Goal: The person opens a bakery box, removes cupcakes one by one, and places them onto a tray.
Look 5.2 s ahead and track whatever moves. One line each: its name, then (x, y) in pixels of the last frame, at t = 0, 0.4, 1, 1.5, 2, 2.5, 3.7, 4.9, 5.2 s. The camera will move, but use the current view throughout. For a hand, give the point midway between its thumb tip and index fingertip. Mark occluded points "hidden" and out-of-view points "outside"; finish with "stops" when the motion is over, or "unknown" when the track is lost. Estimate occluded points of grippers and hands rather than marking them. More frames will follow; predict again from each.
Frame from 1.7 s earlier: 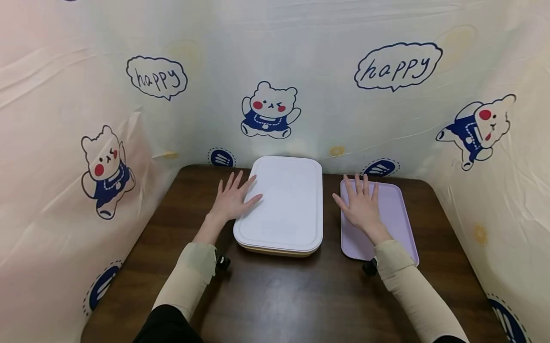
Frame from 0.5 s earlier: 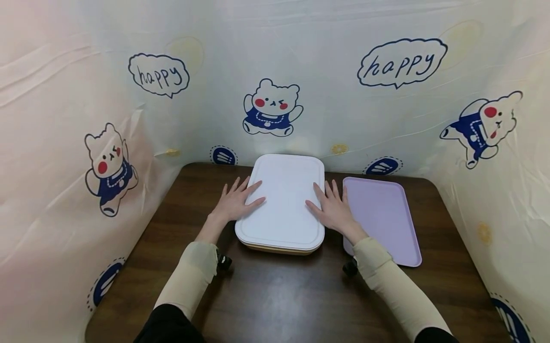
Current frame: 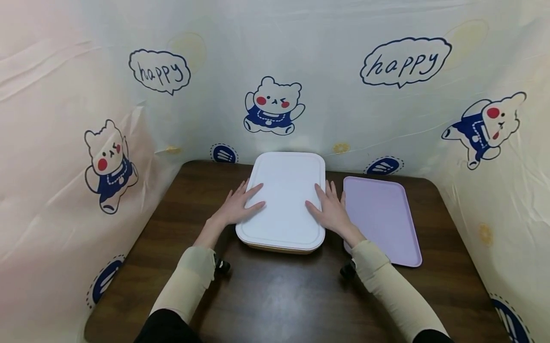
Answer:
white box lid: (284, 198) (277, 197) (252, 195) (221, 200) (198, 204) (199, 203) (212, 211) stops
right hand: (303, 193) (296, 193) (271, 191) (239, 194) (215, 200) (215, 199) (223, 204) (267, 168) (280, 171)

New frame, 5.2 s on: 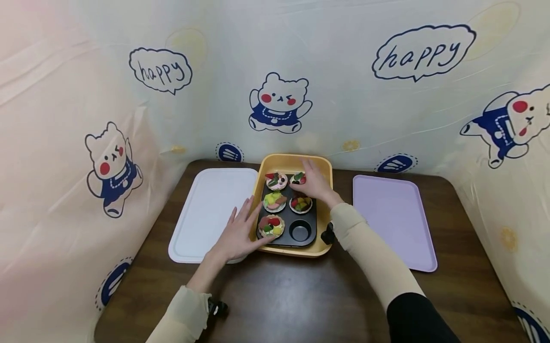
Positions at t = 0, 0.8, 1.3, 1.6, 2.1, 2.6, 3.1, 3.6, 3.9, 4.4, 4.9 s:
cream cupcake with red fruit and green leaf: (299, 180) (299, 180) (300, 181) (301, 182) (304, 176) (308, 173) (318, 172) (336, 174) (347, 176) (360, 181) (381, 185)
right hand: (287, 170) (290, 179) (293, 187) (293, 188) (294, 176) (296, 173) (305, 171) (323, 173) (334, 175) (351, 182) (371, 186)

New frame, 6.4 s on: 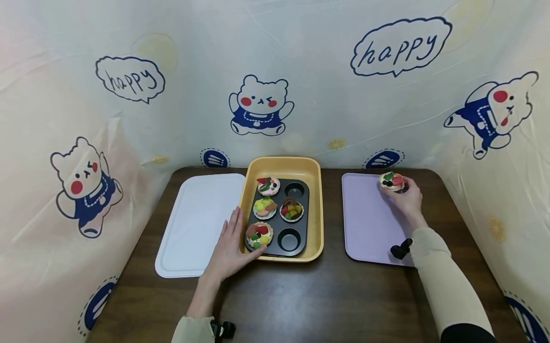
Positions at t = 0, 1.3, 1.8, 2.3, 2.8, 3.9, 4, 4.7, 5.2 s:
chocolate cupcake with yellow and red fruit: (291, 211) (291, 211) (291, 211) (291, 211) (291, 210) (290, 208) (291, 205) (292, 201) (296, 193)
right hand: (387, 183) (340, 184) (299, 196) (280, 206) (279, 209) (280, 208) (280, 206) (279, 201) (284, 193)

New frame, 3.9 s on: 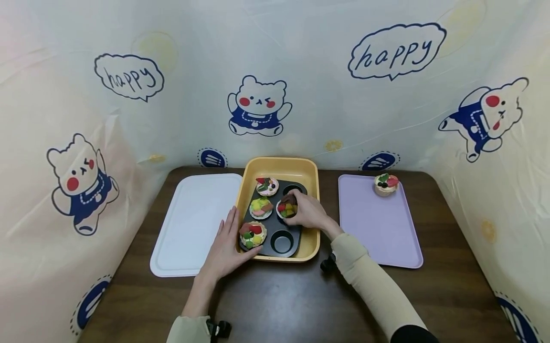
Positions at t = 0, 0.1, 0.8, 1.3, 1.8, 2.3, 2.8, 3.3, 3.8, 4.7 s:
chocolate cupcake with yellow and red fruit: (287, 208) (288, 205) (289, 201) (293, 193) (307, 186) (333, 180) (349, 182) stops
right hand: (277, 208) (277, 206) (276, 201) (281, 194) (297, 185) (323, 180) (339, 181) (343, 183) (342, 184) (344, 172)

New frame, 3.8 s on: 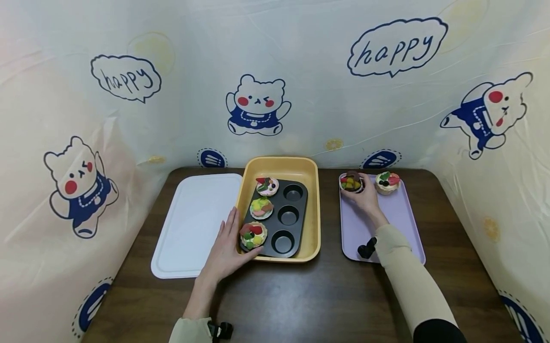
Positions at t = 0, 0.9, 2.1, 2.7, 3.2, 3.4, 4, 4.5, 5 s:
right hand: (343, 183) (344, 171) (276, 181) (267, 187) (265, 187) (263, 187) stops

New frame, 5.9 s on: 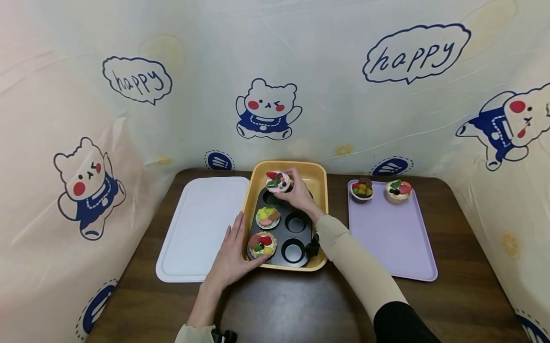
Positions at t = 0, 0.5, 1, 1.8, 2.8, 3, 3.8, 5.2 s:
pink frosted cupcake with strawberry: (278, 181) (281, 178) (287, 178) (304, 179) (325, 184) (329, 186) (345, 191) (387, 198)
right hand: (270, 184) (273, 179) (279, 179) (297, 180) (317, 186) (321, 188) (337, 193) (376, 200)

